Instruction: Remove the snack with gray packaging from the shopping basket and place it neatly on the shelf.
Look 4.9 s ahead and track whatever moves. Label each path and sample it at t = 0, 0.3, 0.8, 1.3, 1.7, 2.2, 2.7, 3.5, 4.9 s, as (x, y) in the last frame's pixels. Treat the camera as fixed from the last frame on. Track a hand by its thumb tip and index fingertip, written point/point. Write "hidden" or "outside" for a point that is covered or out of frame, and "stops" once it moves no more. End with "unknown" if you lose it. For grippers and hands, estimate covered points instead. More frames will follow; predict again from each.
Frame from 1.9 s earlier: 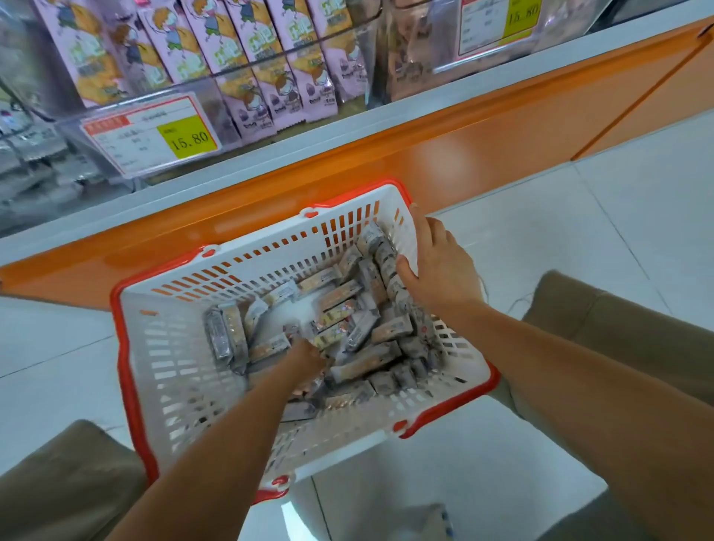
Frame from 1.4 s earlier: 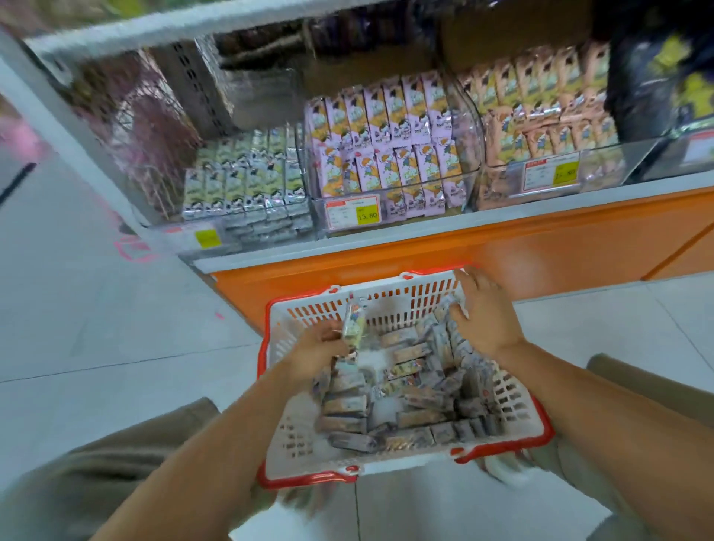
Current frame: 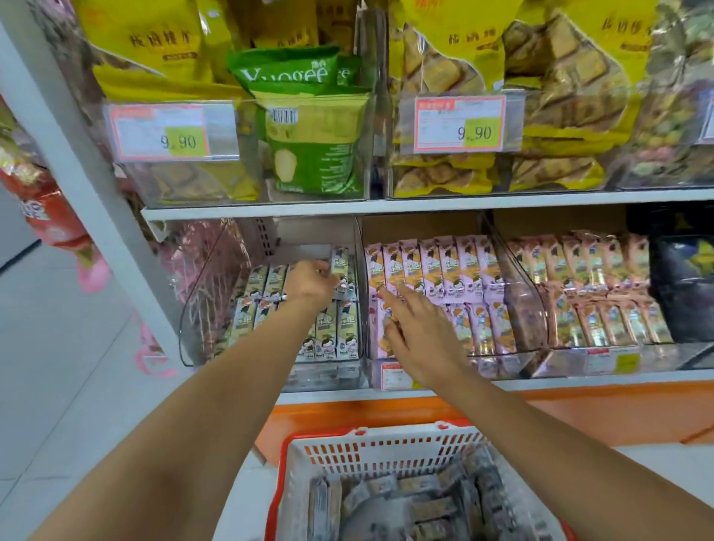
gray wrapped snack bar: hidden hidden hidden hidden hidden hidden (322, 525) (246, 512) (219, 297)
left hand: (337, 273)/(329, 270) (335, 278)/(337, 270) (259, 436)/(269, 420) (290, 539)/(267, 494) (289, 530)/(265, 495) (288, 529)/(267, 494) outside/(292, 491) (217, 501)/(225, 502) (206, 371)/(154, 327)
right hand: (389, 317)/(382, 287) (388, 317)/(383, 289) (397, 351)/(390, 338) (367, 517)/(365, 497) (355, 536)/(371, 507) outside (331, 493)/(358, 508) (278, 525)/(280, 477) (240, 311)/(226, 288)

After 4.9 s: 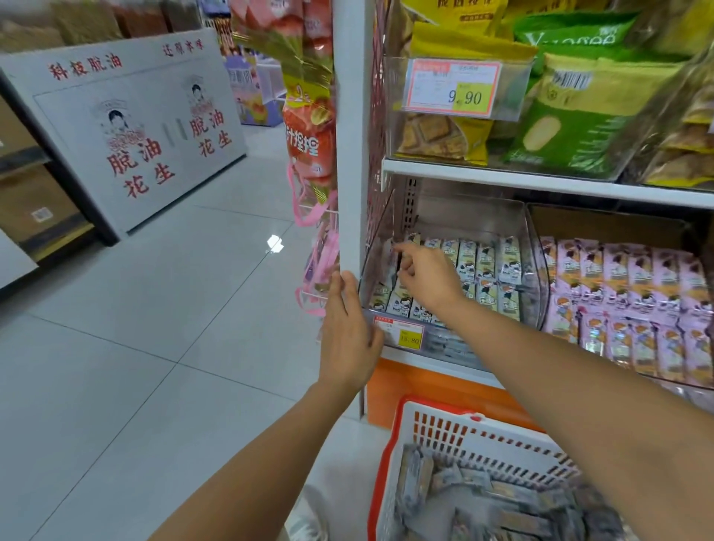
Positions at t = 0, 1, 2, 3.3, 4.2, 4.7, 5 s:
gray wrapped snack bar: (393, 254) (411, 232) (409, 252) (393, 254) stops
gray wrapped snack bar: hidden hidden hidden hidden outside outside (490, 456)
left hand: (375, 316)/(345, 266) (371, 316)/(346, 269) (369, 315)/(351, 274) (397, 434)/(393, 403) (401, 534)/(374, 476) (405, 533)/(373, 470) (399, 477)/(372, 422)
right hand: (403, 272)/(394, 248) (425, 235)/(429, 240) (416, 262)/(400, 246) (454, 370)/(440, 372) outside (497, 528)/(487, 533) (493, 478)/(480, 453)

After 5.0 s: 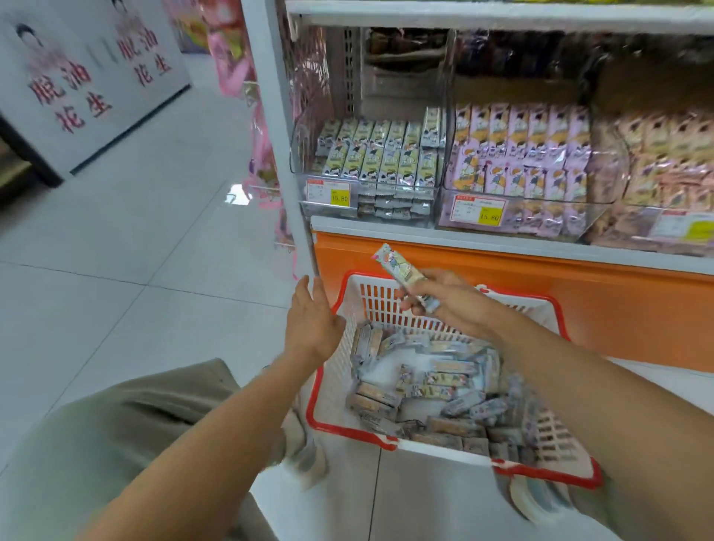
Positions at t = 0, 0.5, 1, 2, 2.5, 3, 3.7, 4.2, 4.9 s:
gray wrapped snack bar: (406, 276) (366, 139) (358, 145) (313, 164) (314, 155) stops
gray wrapped snack bar: hidden hidden hidden hidden hidden hidden (367, 410) (380, 301) (364, 142)
left hand: (339, 310)/(314, 273) (310, 219)/(286, 180) (314, 204)/(291, 160) (308, 206)/(285, 151) (322, 241)/(314, 206) (351, 354)/(334, 314) (346, 357)/(329, 318) (332, 310)/(318, 275) (311, 188)/(282, 140)
right hand: (407, 289)/(400, 278) (367, 130)/(383, 124) (365, 144)/(371, 124) (311, 162)/(306, 154) (339, 183)/(338, 192) (411, 382)/(411, 392) (379, 426)/(374, 424) (390, 317)/(385, 292) (362, 166)/(365, 133)

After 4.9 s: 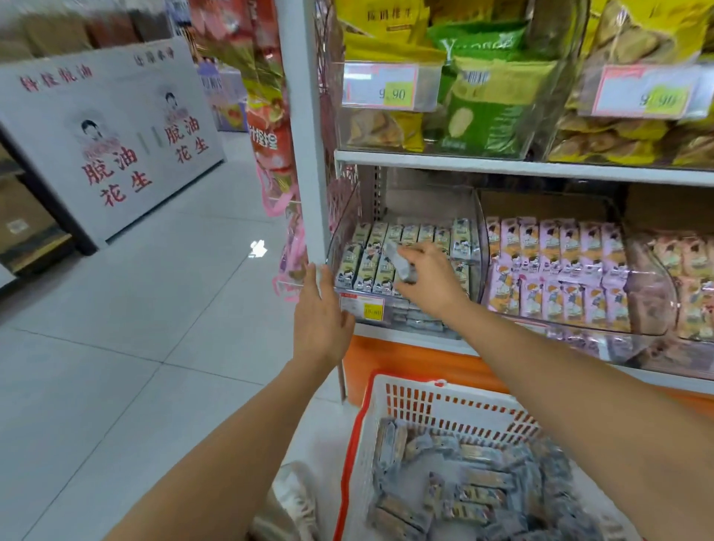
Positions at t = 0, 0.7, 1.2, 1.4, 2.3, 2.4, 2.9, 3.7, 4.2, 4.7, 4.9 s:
gray wrapped snack bar: (398, 261) (385, 250) (367, 230) (361, 226) stops
gray wrapped snack bar: (466, 512) (466, 512) (466, 512) (466, 512) (466, 512) (466, 512) (457, 509) (425, 422) (400, 353) (350, 267) (346, 266)
left hand: (345, 304)/(320, 259) (342, 299)/(319, 257) (343, 298)/(315, 253) (343, 299)/(315, 253) (375, 377)/(368, 347) (383, 415)/(373, 380) (377, 481)/(354, 435) (378, 481)/(354, 433) (345, 392)/(324, 347) (341, 307)/(312, 271) (338, 311)/(312, 273)
right hand: (396, 282)/(398, 248) (372, 270)/(396, 244) (362, 242)/(364, 228) (370, 244)/(368, 222) (407, 305)/(390, 306) (417, 348)/(402, 352) (466, 521)/(466, 502) (447, 507)/(445, 519) (404, 395)/(390, 379) (348, 268)/(341, 265) (346, 270)/(338, 245)

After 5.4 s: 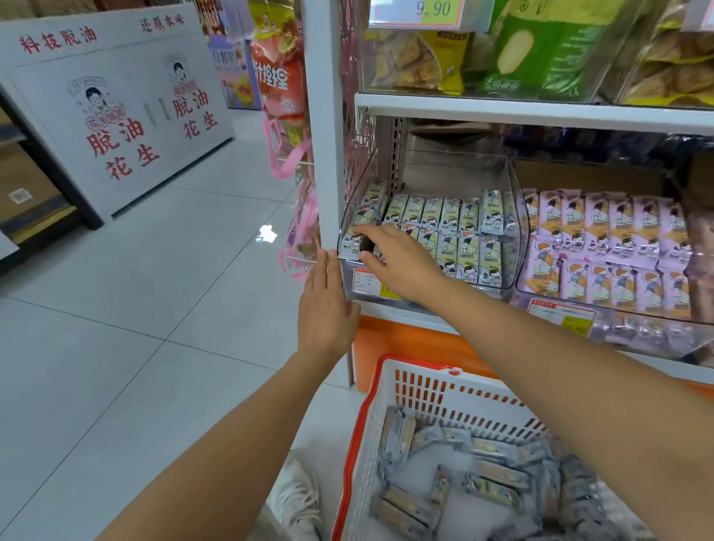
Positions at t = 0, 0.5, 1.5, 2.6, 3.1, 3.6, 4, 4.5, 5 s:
gray wrapped snack bar: hidden hidden (425, 455) (437, 240) (401, 230) (404, 229) (426, 242) (426, 232) (413, 209)
left hand: (351, 291)/(328, 245) (376, 424)/(362, 376) (379, 454)/(364, 401) (365, 328)/(348, 274) (362, 292)/(353, 235) (361, 293)/(351, 235) (364, 292)/(353, 234) (363, 292)/(352, 233) (357, 301)/(354, 243)
right hand: (362, 250)/(355, 223) (431, 361)/(413, 355) (443, 466)/(435, 442) (435, 229)/(439, 237) (395, 254)/(417, 211) (409, 246)/(417, 220) (456, 236)/(433, 206) (409, 247)/(416, 215) (414, 227)/(408, 202)

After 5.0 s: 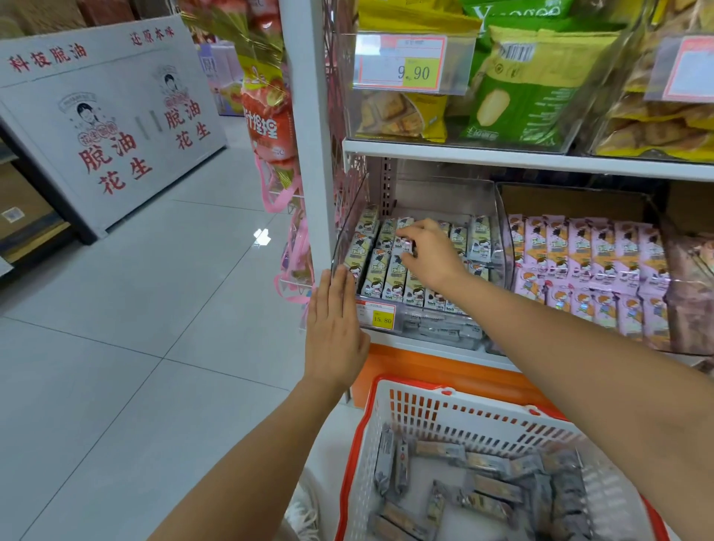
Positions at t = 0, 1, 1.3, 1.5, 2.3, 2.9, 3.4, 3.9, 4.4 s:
gray wrapped snack bar: (403, 238) (382, 226) stops
gray wrapped snack bar: (402, 520) (402, 520) (402, 520) (402, 520) (408, 509) (434, 432) (423, 406) (426, 303) (382, 253)
left hand: (350, 330)/(346, 274) (369, 415)/(367, 366) (376, 476)/(365, 424) (374, 489)/(357, 439) (371, 493)/(355, 444) (434, 468)/(424, 464) (421, 429)/(422, 436) (368, 359)/(352, 331) (364, 316)/(326, 271)
right hand: (405, 255)/(398, 230) (420, 343)/(403, 345) (441, 490)/(430, 486) (438, 529)/(435, 538) (404, 518)/(414, 513) (433, 412)/(432, 415) (453, 412)/(423, 371) (434, 313)/(442, 293) (383, 261)/(396, 255)

